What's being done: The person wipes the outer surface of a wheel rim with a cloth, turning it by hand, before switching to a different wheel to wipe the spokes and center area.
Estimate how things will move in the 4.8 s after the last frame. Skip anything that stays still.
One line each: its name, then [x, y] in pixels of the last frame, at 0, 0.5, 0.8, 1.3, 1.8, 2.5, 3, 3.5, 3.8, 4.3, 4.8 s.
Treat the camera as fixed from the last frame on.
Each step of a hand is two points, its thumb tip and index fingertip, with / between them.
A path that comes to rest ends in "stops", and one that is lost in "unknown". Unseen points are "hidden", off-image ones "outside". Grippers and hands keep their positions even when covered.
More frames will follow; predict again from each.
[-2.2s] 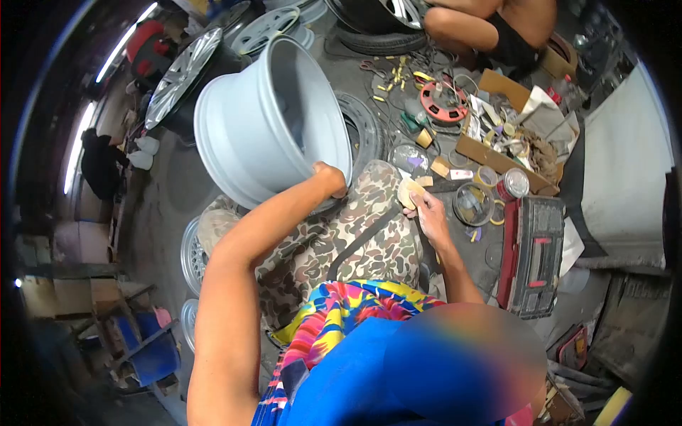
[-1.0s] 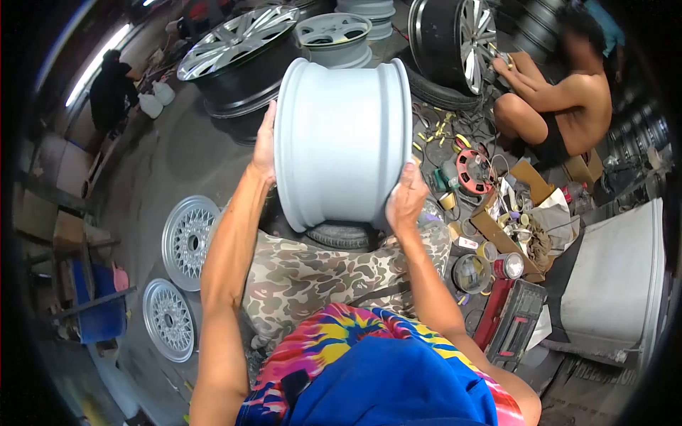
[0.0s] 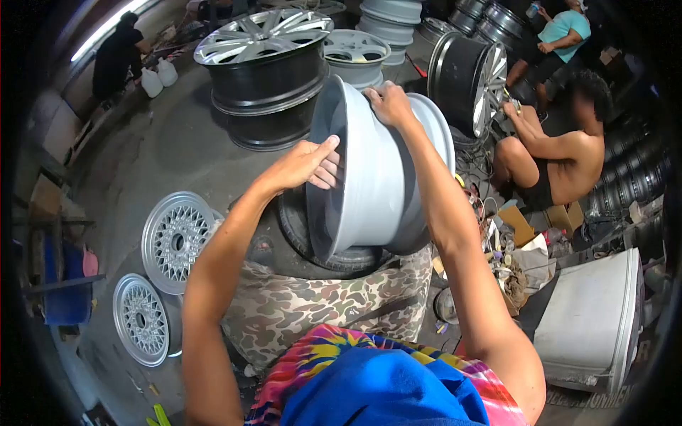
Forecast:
light grey wheel rim: [378, 170] [374, 170] [373, 170] [369, 172] [374, 174] [377, 174] [374, 176] [369, 173] [364, 165] [370, 170] [372, 170]
small yellow-white wiping pad: [374, 92] [359, 166] [340, 74] [336, 84] [378, 205] [380, 198] [413, 121] [411, 115] [391, 92] [435, 162] [392, 102]
left hand: [335, 132]/[337, 162] [327, 144]/[326, 106] [316, 140]/[319, 121] [329, 132]/[320, 99] [332, 140]/[317, 105] [337, 144]/[319, 108] [320, 141]/[314, 105] [325, 143]/[318, 109] [334, 142]/[321, 110] [338, 143]/[320, 111] [327, 171]/[313, 173]
right hand: [366, 87]/[369, 89] [350, 178]/[347, 160] [331, 71]/[337, 81] [326, 89]/[323, 82] [384, 210]/[380, 190] [386, 209]/[383, 192] [410, 125]/[411, 115] [418, 123]/[416, 112] [387, 92]/[389, 90] [437, 172]/[435, 155] [386, 98]/[389, 101]

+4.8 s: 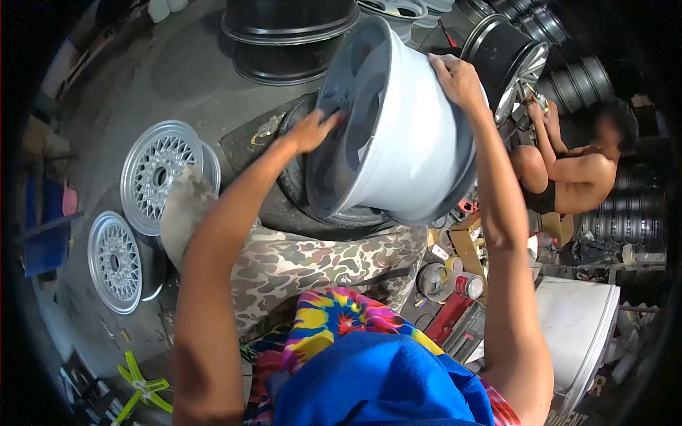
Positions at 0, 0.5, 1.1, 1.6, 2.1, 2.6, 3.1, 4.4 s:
light grey wheel rim: [394, 128] [406, 125] [405, 127] [407, 127] [402, 131] [407, 126] [411, 126] [402, 130]
small yellow-white wiping pad: [438, 62] [455, 77] [423, 75] [425, 151] [475, 72] [457, 197] [493, 115] [387, 9]
left hand: [343, 118]/[325, 115] [334, 170]/[322, 141] [334, 173]/[317, 147] [336, 172]/[320, 145] [334, 167]/[317, 146] [337, 168]/[322, 149] [355, 171]/[347, 169] [363, 58]/[377, 74]
right hand: [433, 56]/[433, 60] [452, 84]/[448, 75] [417, 86]/[415, 70] [414, 168]/[413, 150] [467, 70]/[469, 71] [447, 200]/[458, 186] [487, 117]/[488, 108] [376, 2]/[377, 5]

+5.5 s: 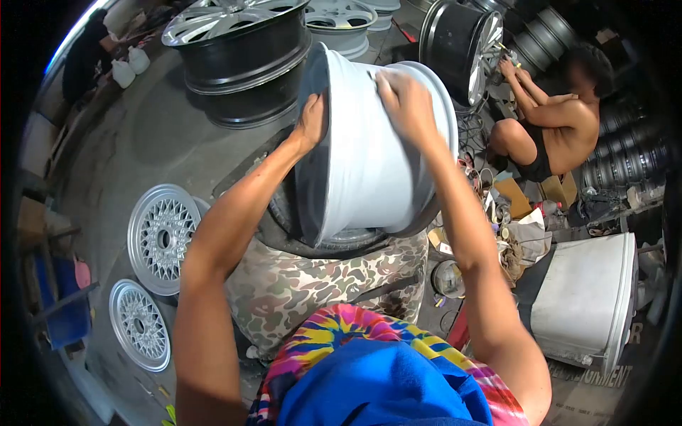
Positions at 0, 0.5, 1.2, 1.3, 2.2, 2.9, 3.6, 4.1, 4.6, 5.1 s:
small yellow-white wiping pad: [379, 77] [352, 136] [409, 139] [397, 82] [399, 67] [401, 56] [433, 235] [430, 218] [426, 228] [473, 152]
left hand: [327, 89]/[340, 101] [330, 90]/[347, 104] [331, 83]/[351, 106] [327, 84]/[344, 104] [326, 91]/[340, 105] [331, 94]/[338, 96] [310, 97]/[308, 103] [299, 186]/[298, 164] [312, 180]/[315, 163] [314, 188]/[311, 176]
right hand: [378, 81]/[380, 79] [356, 153]/[354, 134] [418, 154]/[413, 133] [403, 86]/[403, 80] [397, 67]/[401, 68] [400, 51]/[400, 45] [430, 248]/[428, 231] [429, 210]/[418, 208] [429, 221]/[414, 229] [479, 150]/[458, 166]

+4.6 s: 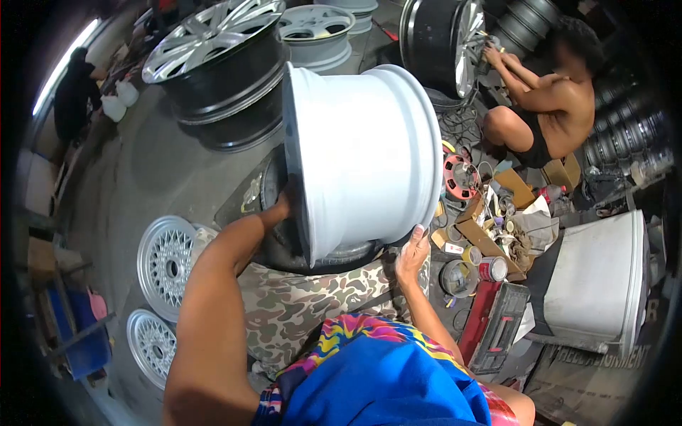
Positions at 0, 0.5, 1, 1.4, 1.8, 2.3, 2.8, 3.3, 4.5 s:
small yellow-white wiping pad: [420, 232] [457, 148] [390, 108] [368, 161] [377, 79] [342, 93] [341, 147] [331, 76] [360, 74]
left hand: [309, 196]/[311, 179] [310, 204]/[307, 192] [298, 197]/[297, 191] [311, 123]/[318, 119] [335, 104]/[334, 124] [323, 109]/[335, 122] [316, 115]/[336, 125] [311, 113]/[332, 120] [351, 142]/[314, 121]
right hand: [421, 225]/[409, 234] [461, 145]/[444, 166] [394, 117]/[394, 108] [369, 166]/[366, 148] [369, 77]/[377, 82] [338, 103]/[336, 92] [334, 163]/[331, 144] [331, 85]/[328, 79] [355, 68]/[365, 75]

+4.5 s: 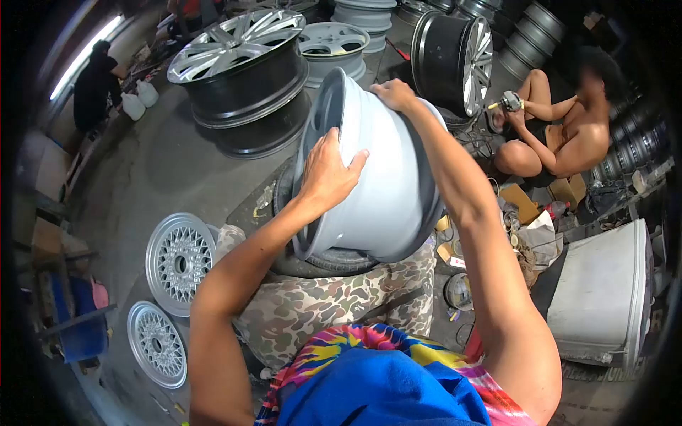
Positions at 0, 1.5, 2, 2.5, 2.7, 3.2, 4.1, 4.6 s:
light grey wheel rim: [369, 168] [353, 163] [351, 167] [351, 167] [356, 171] [357, 173] [372, 166] [374, 165]
small yellow-white wiping pad: [375, 88] [430, 98] [426, 159] [402, 92] [431, 107] [429, 256] [418, 248] [434, 163]
left hand: [366, 152]/[332, 131] [363, 153]/[343, 146] [365, 159]/[344, 148] [359, 152]/[340, 145] [365, 155]/[345, 149] [311, 131]/[311, 140] [329, 218]/[309, 211] [329, 192]/[329, 211]
right hand: [370, 82]/[379, 89] [424, 102]/[422, 99] [432, 175]/[425, 159] [396, 90]/[397, 90] [428, 106]/[425, 101] [421, 270]/[417, 256] [419, 240]/[412, 246] [435, 168]/[434, 152]

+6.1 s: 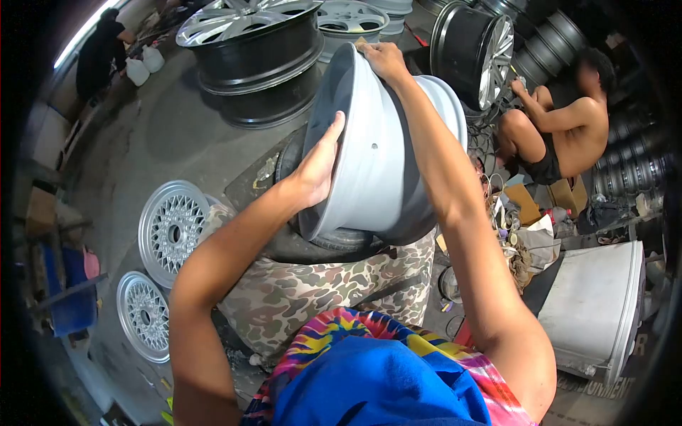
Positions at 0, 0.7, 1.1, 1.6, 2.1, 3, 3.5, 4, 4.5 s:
small yellow-white wiping pad: [362, 45] [372, 59] [365, 48] [351, 188] [418, 163] [416, 82] [402, 153] [427, 86] [448, 134]
left hand: [342, 109]/[373, 126] [345, 109]/[384, 124] [345, 110]/[379, 123] [332, 95]/[375, 135] [363, 136]/[356, 140] [366, 118]/[363, 142] [366, 127]/[363, 141] [366, 128]/[361, 138] [360, 128]/[355, 143]
right hand: [360, 42]/[362, 47] [365, 56]/[366, 62] [357, 49]/[358, 55] [344, 198]/[342, 180] [422, 179]/[421, 158] [409, 77]/[414, 82] [405, 169]/[400, 152] [420, 85]/[423, 84] [451, 145]/[448, 131]

